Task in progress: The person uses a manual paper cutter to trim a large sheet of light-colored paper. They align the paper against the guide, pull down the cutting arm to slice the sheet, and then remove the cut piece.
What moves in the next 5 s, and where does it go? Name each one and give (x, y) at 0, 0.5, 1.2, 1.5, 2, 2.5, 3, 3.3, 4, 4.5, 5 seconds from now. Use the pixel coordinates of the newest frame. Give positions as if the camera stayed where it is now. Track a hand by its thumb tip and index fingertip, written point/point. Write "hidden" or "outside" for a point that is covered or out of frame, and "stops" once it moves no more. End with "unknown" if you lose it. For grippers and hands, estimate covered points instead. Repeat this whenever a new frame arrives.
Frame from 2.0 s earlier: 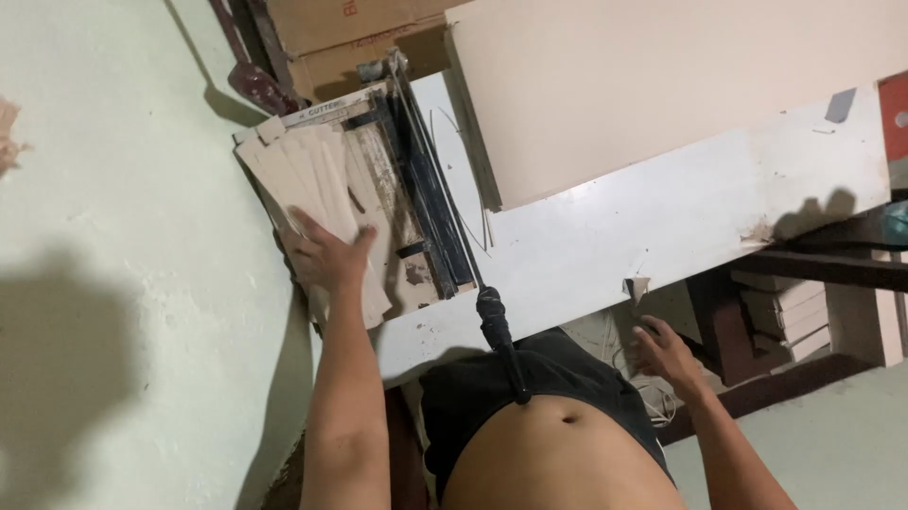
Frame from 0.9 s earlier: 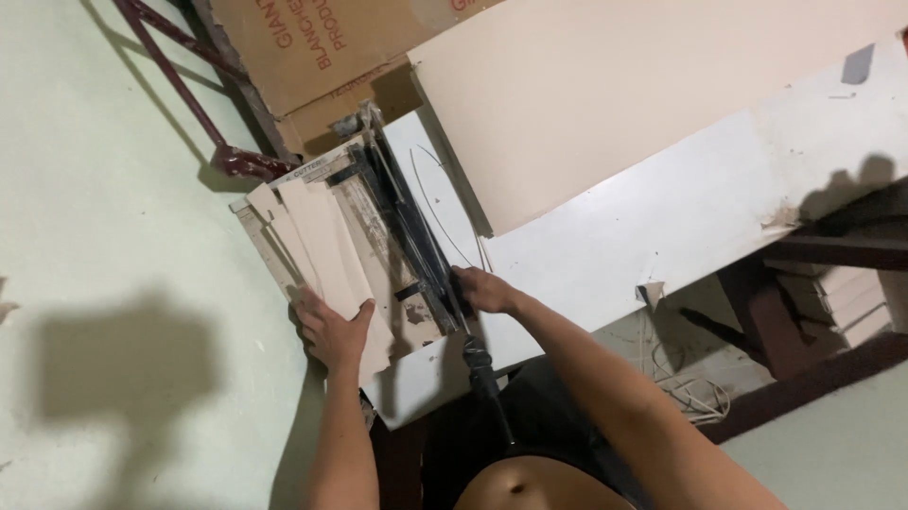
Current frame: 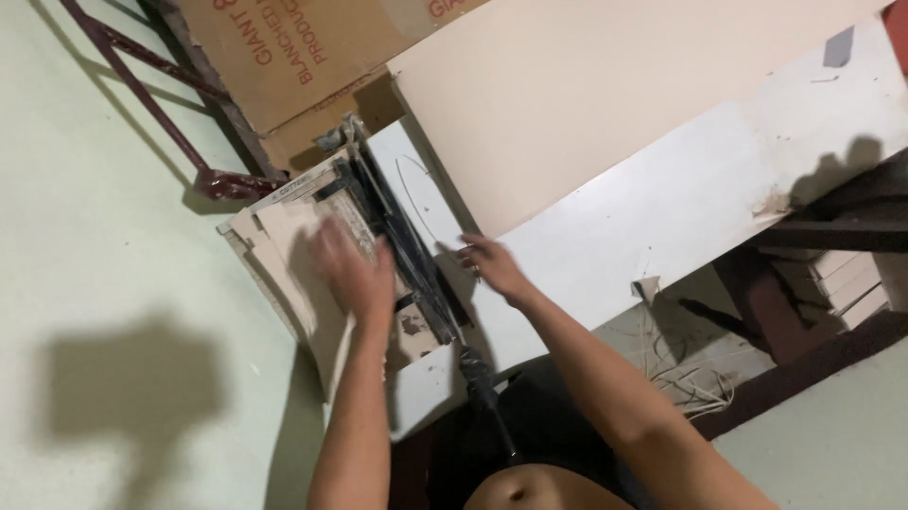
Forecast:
large beige paper sheet: (624, 82) (638, 53) (639, 146) (591, 143) (570, 149) (567, 146) (600, 140) (623, 139) (601, 142) (618, 135) (618, 135)
paper cutter blade arm with black handle: (443, 305) (443, 305) (443, 305) (443, 305) (443, 305) (440, 286) (438, 301) (448, 297) (448, 297) (441, 272) (453, 298)
beige paper strip: hidden hidden hidden hidden hidden hidden (402, 238) (345, 263) (331, 287) stops
beige paper strip: hidden hidden hidden hidden hidden hidden hidden hidden hidden (400, 226) (400, 246)
left hand: (378, 238)/(326, 217) (494, 202)/(468, 200) (397, 324)/(389, 310) (409, 309)/(394, 287) (429, 286)/(393, 228) (429, 285)/(389, 223) (449, 292)/(449, 280) (401, 350)/(397, 353) (434, 289)/(394, 234) (429, 290)/(394, 233) (420, 281)/(431, 279)
right hand: (468, 250)/(463, 237) (545, 186)/(545, 198) (544, 284)/(558, 289) (493, 278)/(494, 287) (488, 276)/(489, 284) (465, 390)/(478, 337) (473, 360)/(467, 346) (534, 243)/(544, 251) (509, 271)/(509, 293) (488, 363)/(482, 323) (520, 270)/(550, 267)

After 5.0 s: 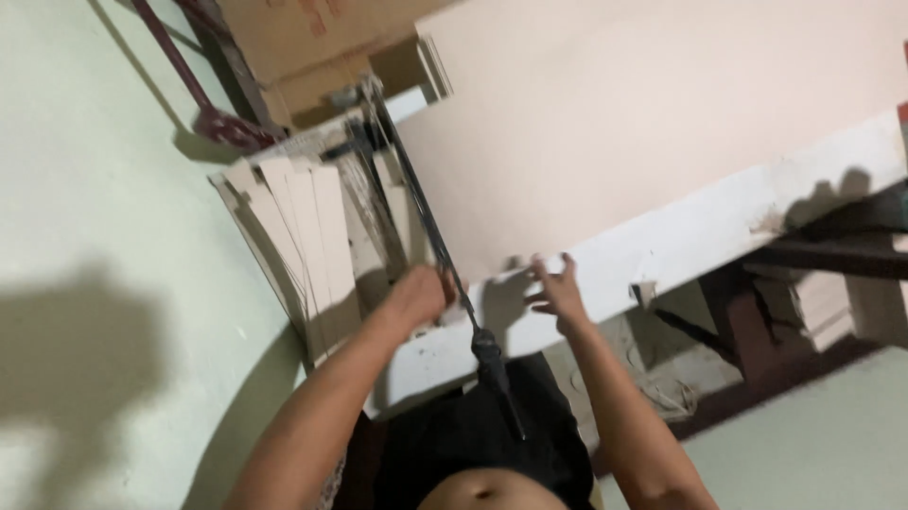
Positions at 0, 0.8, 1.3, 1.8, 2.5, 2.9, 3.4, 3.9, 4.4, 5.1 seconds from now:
large beige paper sheet: (653, 130) (639, 130) (639, 128) (639, 128) (637, 151) (626, 137) (619, 128) (605, 128) (639, 126) (610, 124)
paper cutter blade arm with black handle: (457, 280) (457, 280) (452, 254) (460, 271) (460, 271) (460, 271) (455, 264) (461, 270) stops
beige paper strip: (406, 220) (339, 252) (339, 252) (339, 252) hidden hidden hidden hidden hidden hidden
beige paper strip: hidden hidden (415, 202) (391, 221) (321, 231) (319, 249) (319, 249) (319, 249) hidden hidden
beige paper strip: hidden hidden hidden hidden hidden hidden hidden (413, 200) (332, 220) (338, 219)
left hand: (423, 258)/(434, 257) (441, 268)/(404, 211) (440, 270)/(409, 206) (425, 314)/(426, 316) (344, 246)/(290, 217) (445, 250)/(412, 194) (435, 261)/(403, 203) (399, 227)/(415, 218) (384, 316)/(387, 317) (438, 264)/(406, 205)
right hand: (536, 254)/(562, 255) (515, 260)/(517, 282) (494, 357)/(494, 310) (542, 260)/(557, 259) (548, 266)/(548, 270) (541, 250)/(537, 252) (480, 369)/(488, 300) (479, 369)/(498, 308) (568, 240)/(574, 248) (521, 270)/(520, 283)

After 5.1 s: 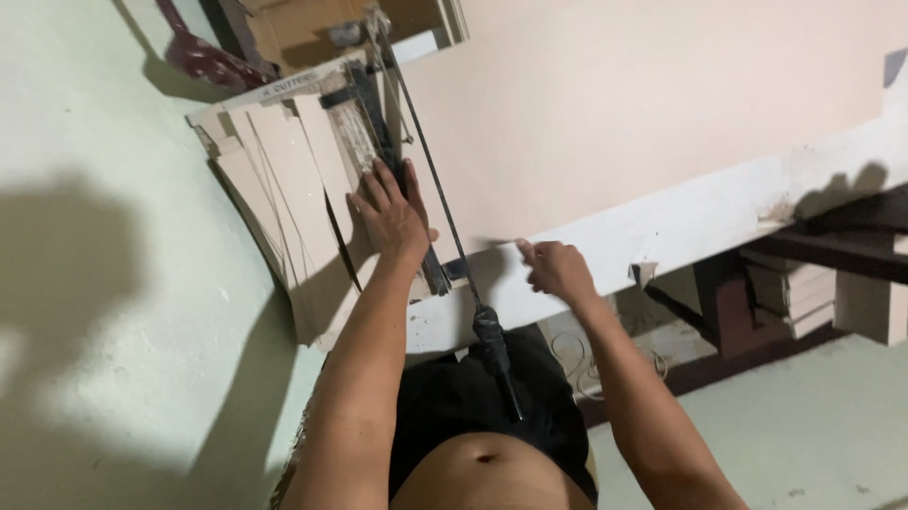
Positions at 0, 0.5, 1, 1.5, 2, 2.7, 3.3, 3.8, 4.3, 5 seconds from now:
large beige paper sheet: (638, 102) (648, 111) (658, 96) (628, 113) (624, 115) (642, 106) (618, 121) (613, 116) (637, 109) (612, 143)
beige paper strip: hidden (423, 166) (373, 176) (333, 176) (333, 176) (333, 176) hidden hidden hidden hidden
beige paper strip: hidden hidden hidden hidden hidden (394, 177) (338, 179) (338, 179) (338, 179) hidden
beige paper strip: hidden hidden hidden hidden hidden hidden hidden hidden (421, 170) (340, 179)
left hand: (434, 235)/(404, 169) (437, 236)/(413, 165) (420, 289)/(417, 295) (450, 236)/(414, 175) (437, 240)/(408, 170) (441, 288)/(427, 293) (450, 236)/(420, 177) (441, 243)/(415, 174) (415, 196)/(435, 194) (434, 246)/(426, 209)
right hand: (523, 251)/(520, 264) (479, 335)/(489, 287) (553, 211)/(553, 224) (525, 231)/(519, 236) (474, 350)/(486, 295) (551, 228)/(564, 232) (528, 234)/(523, 242) (476, 359)/(495, 298) (513, 332)/(528, 281) (542, 244)/(539, 250)

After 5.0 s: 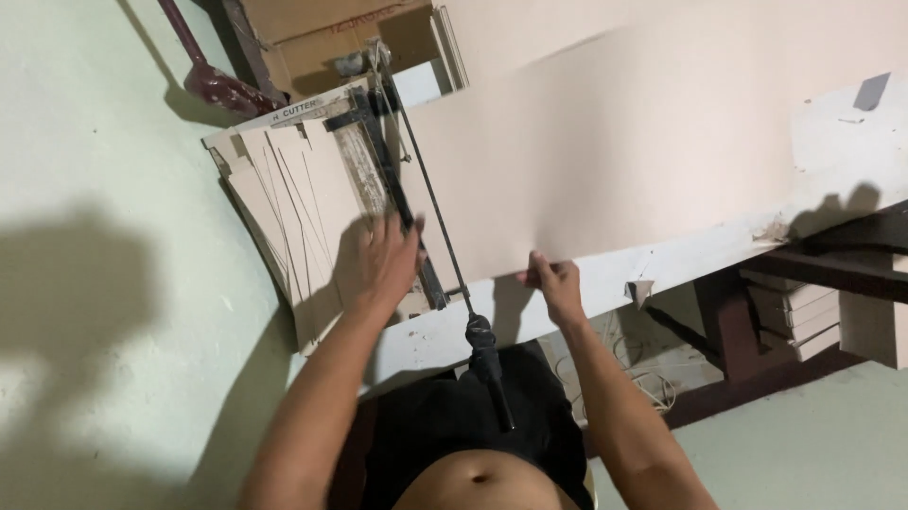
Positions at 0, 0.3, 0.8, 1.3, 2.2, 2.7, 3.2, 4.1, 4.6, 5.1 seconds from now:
large beige paper sheet: (596, 156) (588, 137) (601, 133) (601, 133) (572, 143) (598, 137) (596, 129) (564, 136) (586, 132) (583, 138)
paper cutter blade arm with black handle: (453, 259) (453, 259) (448, 235) (454, 258) (454, 258) (450, 248) (456, 257) (456, 257) (454, 242) (456, 255)
beige paper strip: hidden hidden (417, 175) (404, 193) (335, 194) (335, 194) hidden hidden hidden hidden
beige paper strip: hidden hidden hidden hidden hidden (421, 195) (380, 195) (336, 189) (336, 189) hidden
beige paper strip: hidden hidden hidden hidden hidden hidden hidden hidden (422, 180) (367, 188)
left hand: (424, 254)/(417, 219) (430, 251)/(404, 188) (433, 254)/(409, 186) (436, 286)/(439, 283) (436, 253)/(408, 186) (436, 254)/(408, 186) (416, 294)/(416, 297) (436, 252)/(406, 189) (438, 252)/(414, 187) (424, 295)/(419, 295)
right hand: (532, 254)/(529, 261) (518, 244)/(516, 270) (479, 341)/(484, 293) (543, 250)/(550, 255) (509, 274)/(512, 287) (475, 353)/(487, 296) (550, 234)/(546, 243) (496, 270)/(502, 277) (475, 346)/(488, 299) (557, 227)/(553, 235)

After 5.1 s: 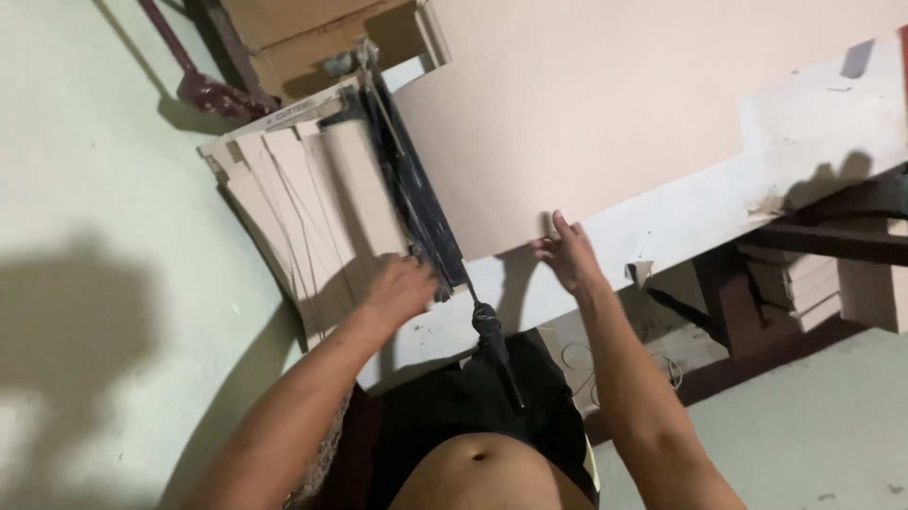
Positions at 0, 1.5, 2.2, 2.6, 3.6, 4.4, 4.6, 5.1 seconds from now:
large beige paper sheet: (575, 130) (558, 133) (574, 151) (558, 152) (553, 137) (549, 174) (556, 148) (528, 143)
beige paper strip: (366, 191) (337, 199) hidden hidden hidden hidden hidden hidden
beige paper strip: hidden (415, 192) (407, 199) (340, 193) (340, 193) hidden hidden hidden
beige paper strip: hidden hidden hidden hidden (426, 182) (353, 203) (349, 196) (349, 196)
left hand: (428, 293)/(423, 294) (411, 221)/(422, 219) (443, 288)/(438, 288) (394, 269)/(408, 238) (438, 249)/(422, 186) (391, 298)/(398, 296) (434, 246)/(414, 202) (437, 249)/(403, 183)
right hand: (554, 219)/(551, 228) (500, 318)/(499, 295) (567, 243)/(573, 246) (531, 241)/(533, 243) (482, 357)/(497, 295) (535, 259)/(530, 279) (520, 238)/(518, 248) (469, 364)/(489, 298)

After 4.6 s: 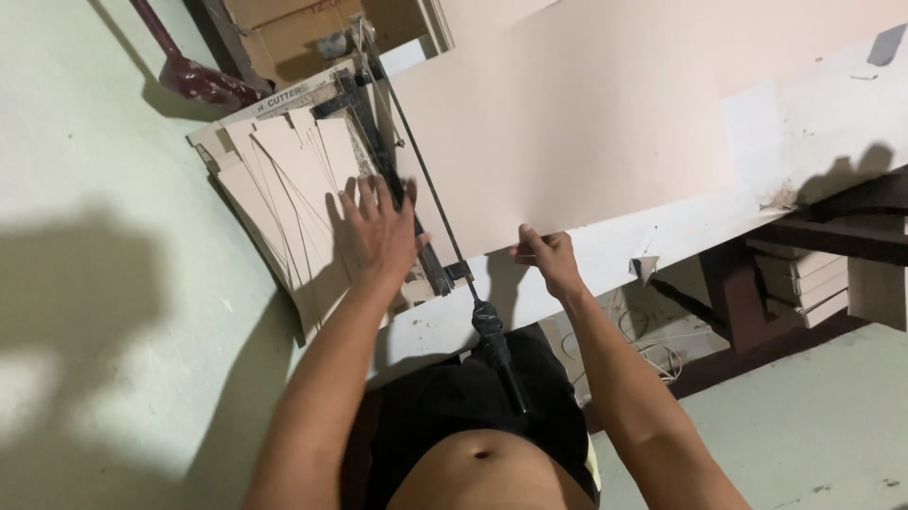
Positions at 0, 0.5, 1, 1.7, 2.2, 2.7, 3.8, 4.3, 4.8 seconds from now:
large beige paper sheet: (560, 135) (530, 129) (536, 126) (604, 116) (740, 195) (590, 124) (539, 124) (528, 127) (528, 127)
paper cutter blade arm with black handle: (455, 245) (443, 231) (454, 246) (454, 246) (454, 246) (454, 246) (454, 246) (446, 221) (454, 244)
beige paper strip: hidden hidden (410, 166) (350, 190) stops
left hand: (430, 237)/(409, 190) (434, 239)/(399, 170) (445, 223)/(438, 192) (393, 314)/(392, 284) (411, 378)/(401, 359) (398, 415)/(387, 396) (438, 243)/(402, 177) (432, 241)/(403, 174) (440, 247)/(445, 241)
right hand: (520, 228)/(518, 238) (464, 361)/(486, 293) (478, 363)/(503, 291) (660, 183)/(633, 190) (843, 107)/(849, 136) (587, 226)/(585, 236) (512, 227)/(510, 244) (480, 328)/(481, 281) (515, 289)/(518, 269)

